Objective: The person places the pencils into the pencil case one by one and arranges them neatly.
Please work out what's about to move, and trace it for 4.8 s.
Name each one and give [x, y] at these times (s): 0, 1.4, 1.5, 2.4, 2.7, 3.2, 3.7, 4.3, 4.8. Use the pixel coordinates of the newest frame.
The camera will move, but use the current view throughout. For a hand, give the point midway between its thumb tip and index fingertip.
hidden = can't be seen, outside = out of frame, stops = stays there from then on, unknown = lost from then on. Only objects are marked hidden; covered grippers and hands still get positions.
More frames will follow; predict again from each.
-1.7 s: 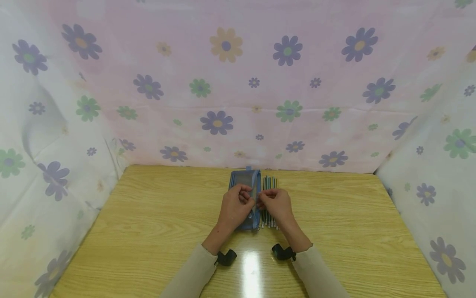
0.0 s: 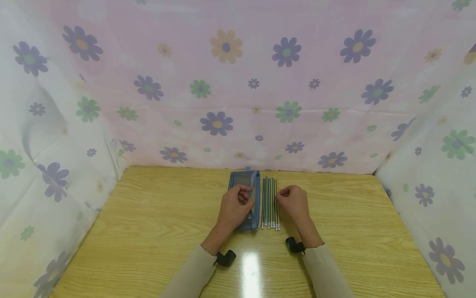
yellow striped pencil: [277, 204] [281, 205] [282, 205] [285, 207] [285, 207] [282, 205] [279, 204] [273, 201] [266, 200]
right hand: [274, 196] [278, 205] [279, 205] [280, 205] [279, 205] [275, 206] [272, 203] [267, 200] [262, 196]

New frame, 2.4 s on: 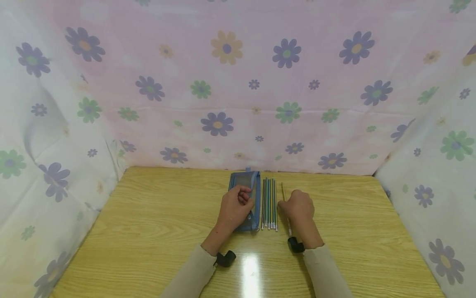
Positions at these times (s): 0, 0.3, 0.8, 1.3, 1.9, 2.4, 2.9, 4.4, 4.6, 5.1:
yellow striped pencil: [286, 208] [285, 207] [282, 205] [279, 204] [273, 202] [266, 201] [263, 200] hidden hidden hidden
right hand: [281, 205] [279, 206] [275, 206] [272, 203] [268, 200] [262, 197] [259, 196] [257, 194] [260, 194] [267, 194]

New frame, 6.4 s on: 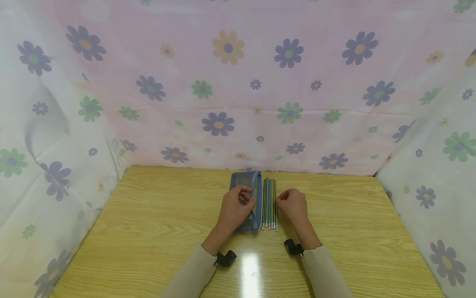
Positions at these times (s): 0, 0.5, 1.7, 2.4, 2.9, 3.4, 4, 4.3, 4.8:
yellow striped pencil: [276, 204] [277, 204] [279, 207] [279, 206] [279, 206] [279, 205] [276, 200] [273, 200] [267, 200]
right hand: [273, 200] [274, 202] [275, 206] [275, 206] [274, 206] [273, 205] [270, 202] [268, 201] [264, 199]

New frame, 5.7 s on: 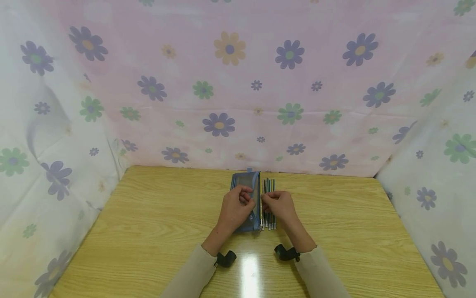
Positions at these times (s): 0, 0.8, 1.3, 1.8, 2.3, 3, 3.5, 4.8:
right hand: [257, 197] [256, 197] [259, 196] [265, 195] [269, 197] [271, 201] [271, 202] [272, 208]

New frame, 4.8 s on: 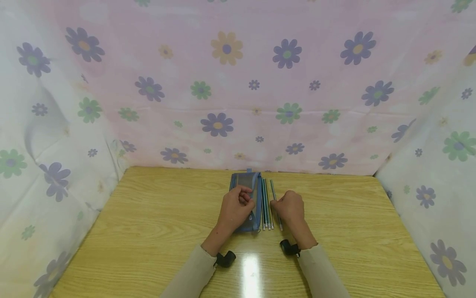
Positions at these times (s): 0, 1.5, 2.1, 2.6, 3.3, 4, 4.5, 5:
blue striped pencil: [277, 205] [272, 201] [265, 200] [260, 200] [258, 200] [255, 201] hidden hidden
right hand: [271, 207] [267, 205] [260, 200] [255, 198] [253, 198] [253, 196] [259, 196] [264, 200]

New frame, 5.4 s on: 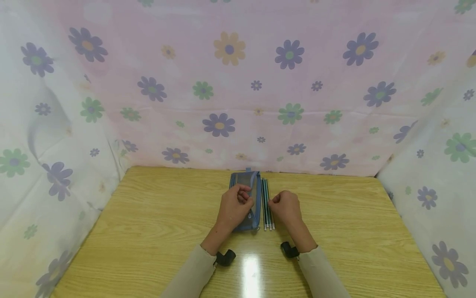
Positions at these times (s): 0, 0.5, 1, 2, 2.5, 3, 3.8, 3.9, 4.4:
yellow striped pencil: [271, 204] [271, 205] [273, 205] [272, 204] [267, 201] [265, 200] [259, 199] stops
right hand: [266, 204] [267, 208] [270, 210] [267, 208] [263, 205] [260, 203] [255, 200] stops

